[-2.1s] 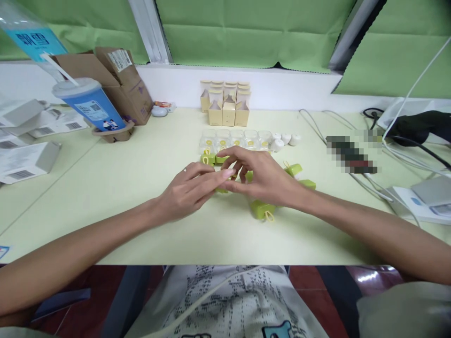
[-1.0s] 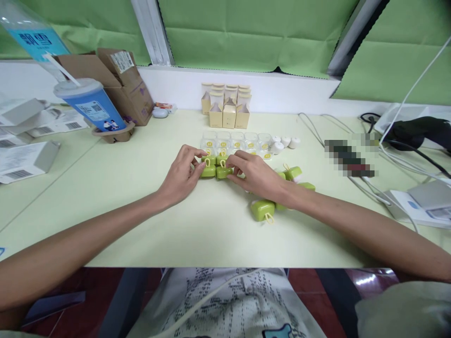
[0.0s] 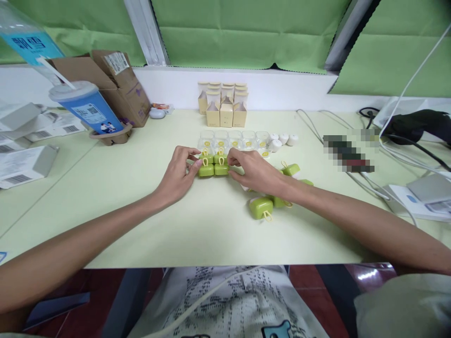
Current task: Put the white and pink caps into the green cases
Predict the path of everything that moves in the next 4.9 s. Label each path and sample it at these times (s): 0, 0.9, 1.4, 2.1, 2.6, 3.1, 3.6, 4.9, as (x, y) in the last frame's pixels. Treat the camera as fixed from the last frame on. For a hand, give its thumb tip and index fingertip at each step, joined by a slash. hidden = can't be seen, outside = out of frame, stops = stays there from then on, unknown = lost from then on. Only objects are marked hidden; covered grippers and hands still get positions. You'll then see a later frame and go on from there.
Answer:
green case with yellow loop: hidden (273, 178) (228, 155) (216, 170) (224, 172) (224, 187) (225, 175) (239, 161)
pale pink cap: hidden hidden (212, 157) (209, 179) (214, 178) (218, 181) (213, 180) (185, 158)
left hand: (201, 160)/(201, 155) (202, 163)/(204, 156) (218, 182)/(212, 156) (221, 185)/(217, 162) (219, 185)/(219, 157) (213, 174)/(218, 173) (223, 183)/(226, 170) (196, 157)/(193, 159)
right hand: (233, 170)/(228, 167) (281, 185)/(267, 175) (233, 168)/(219, 148) (211, 180)/(203, 165) (215, 174)/(210, 164) (222, 169)/(224, 181) (216, 174)/(220, 179) (237, 166)/(238, 153)

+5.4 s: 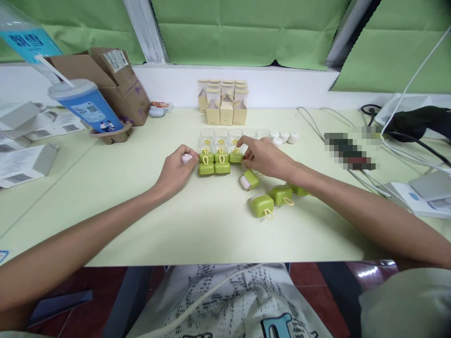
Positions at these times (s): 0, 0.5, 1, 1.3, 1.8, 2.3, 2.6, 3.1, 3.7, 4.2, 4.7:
green case with yellow loop: (250, 178) (250, 178) (250, 178) (250, 178) (250, 178) (250, 178) (250, 176) (223, 177) (218, 173) (222, 168) (219, 166)
pale pink cap: (187, 158) (189, 156) (267, 124) (288, 139) (285, 142) stops
pale pink cap: (245, 182) (245, 182) (245, 182) (245, 182) (245, 182) (245, 182) (244, 180) (216, 186) (209, 175) (215, 173) (212, 173)
left hand: (197, 158)/(195, 159) (204, 162)/(199, 145) (216, 177)/(213, 153) (211, 174)/(211, 156) (212, 176)/(214, 160) (213, 177)/(215, 162) (212, 178)/(217, 165) (224, 193)/(223, 180) (220, 184)/(218, 165) (223, 183)/(215, 163) (222, 177)/(218, 164)
right hand: (247, 161)/(234, 148) (232, 152)/(227, 148) (264, 136)/(257, 130) (294, 146)/(291, 138) (287, 150)/(286, 140) (282, 139)/(284, 130) (242, 182)/(246, 179) (209, 187)/(221, 169) (212, 177)/(209, 171) (218, 172)/(214, 177) (219, 170)/(205, 159)

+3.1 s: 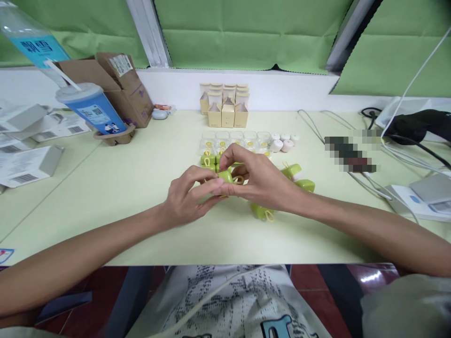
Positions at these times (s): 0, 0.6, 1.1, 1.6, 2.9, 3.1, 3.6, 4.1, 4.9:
green case with yellow loop: (225, 178) (220, 174) (224, 169) (221, 167) (244, 171) (243, 170) (239, 168) stops
pale pink cap: (218, 187) (209, 177) (215, 176) (210, 177) (184, 158) (186, 159) (189, 161) (223, 176) (296, 146)
left hand: (225, 194)/(224, 182) (221, 185)/(220, 166) (224, 185)/(216, 164) (223, 178)/(220, 166) (186, 143)/(188, 154) (200, 153)/(194, 160) (201, 157)/(196, 160) (221, 184)/(213, 151) (212, 172)/(201, 150)
right hand: (211, 188)/(223, 170) (214, 178)/(210, 172) (220, 174)/(216, 178) (220, 171)/(206, 161) (248, 177)/(246, 166) (247, 175)/(245, 170) (245, 167)/(239, 160) (218, 180)/(217, 169) (297, 147)/(300, 135)

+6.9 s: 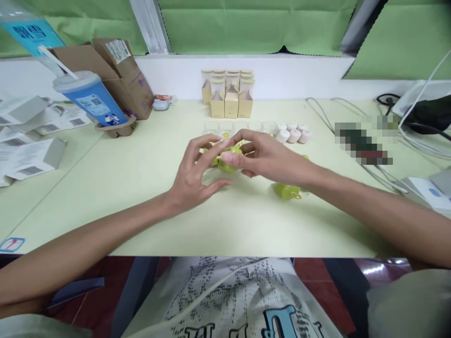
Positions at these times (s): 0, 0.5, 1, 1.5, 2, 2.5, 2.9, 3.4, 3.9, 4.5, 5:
green case with yellow loop: (229, 160) (216, 156) (220, 164) (219, 169) (218, 174) (217, 165) (227, 182) (228, 184) (228, 185) (229, 172) (263, 149)
pale pink cap: (227, 157) (221, 153) (227, 171) (223, 175) (227, 172) (242, 136) (294, 140) (287, 144) (285, 144) hidden hidden
left hand: (235, 186)/(227, 144) (221, 164)/(220, 146) (225, 175)/(231, 153) (218, 174)/(227, 136) (219, 177)/(231, 145) (216, 172)/(226, 143) (231, 194)/(241, 169) (233, 197)/(242, 174) (234, 197)/(242, 174) (233, 188)/(234, 162) (210, 155)/(197, 136)
right hand: (217, 157)/(229, 151) (227, 163)/(212, 154) (228, 167)/(222, 165) (219, 181)/(220, 173) (223, 178)/(218, 167) (238, 143)/(236, 128) (291, 142)/(292, 141) (286, 147)/(291, 144) (285, 142)/(287, 140) (230, 174)/(231, 162) (262, 153)/(264, 146)

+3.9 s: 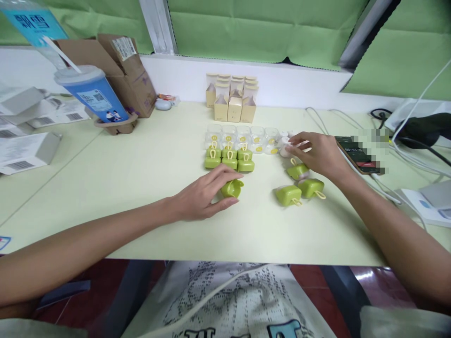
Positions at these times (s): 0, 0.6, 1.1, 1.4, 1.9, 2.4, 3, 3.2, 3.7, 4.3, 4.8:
green case with yellow loop: (232, 189) (234, 176) (265, 155) (260, 154) hidden hidden hidden hidden hidden hidden (259, 155)
green case with yellow loop: (288, 195) (288, 195) (288, 195) (288, 195) (288, 195) (288, 195) (247, 178) (231, 171) (234, 170) (233, 179) (269, 167)
pale pink cap: hidden hidden hidden hidden hidden hidden (239, 174) (223, 169) (223, 172) (224, 176) (221, 168)
left hand: (237, 202)/(247, 178) (236, 192)/(240, 166) (213, 157)/(201, 138) (221, 167)/(205, 142) (221, 170)/(206, 143) (220, 168)/(206, 143) (233, 195)/(235, 166) (233, 189)/(229, 157) (235, 187)/(230, 162) (230, 179)/(225, 171) (226, 173)/(223, 162)
right hand: (286, 149)/(288, 147) (236, 179)/(236, 166) (264, 159)/(266, 152) (263, 159)/(261, 151) (254, 169)/(264, 166) (254, 166)/(265, 168) (246, 190)/(239, 177) (226, 185)/(224, 164) (228, 170)/(221, 167) (226, 169)/(230, 179) (263, 183)/(259, 164)

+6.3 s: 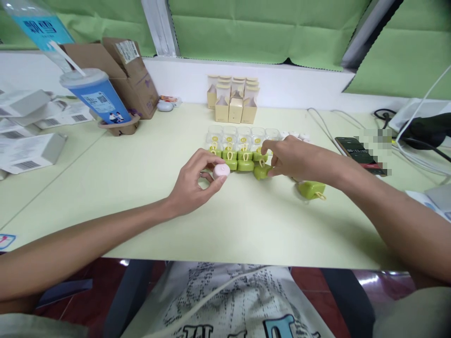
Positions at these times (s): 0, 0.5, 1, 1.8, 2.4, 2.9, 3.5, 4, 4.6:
green case with yellow loop: (299, 170) (299, 170) (299, 170) (299, 170) (299, 170) (299, 170) (299, 169) (249, 198) (240, 206)
pale pink cap: (221, 171) (222, 171) (224, 171) (239, 161) (301, 151) stops
pale pink cap: (305, 176) (305, 176) (305, 176) (305, 176) (305, 176) (305, 176) (282, 186) (260, 195) (253, 186)
left hand: (225, 177)/(225, 167) (225, 178)/(225, 167) (225, 178)/(226, 167) (229, 189)/(223, 166) (222, 183)/(232, 179) (222, 184)/(232, 180) (223, 185)/(233, 180) (253, 206)/(264, 185) (247, 198)/(247, 182)
right hand: (270, 171)/(261, 158) (263, 169)/(261, 156) (264, 168)/(259, 157) (241, 165)/(234, 154) (298, 154)/(304, 150) (299, 156)/(303, 151) (291, 172)/(297, 162) (246, 197)/(250, 182) (243, 202)/(241, 184)

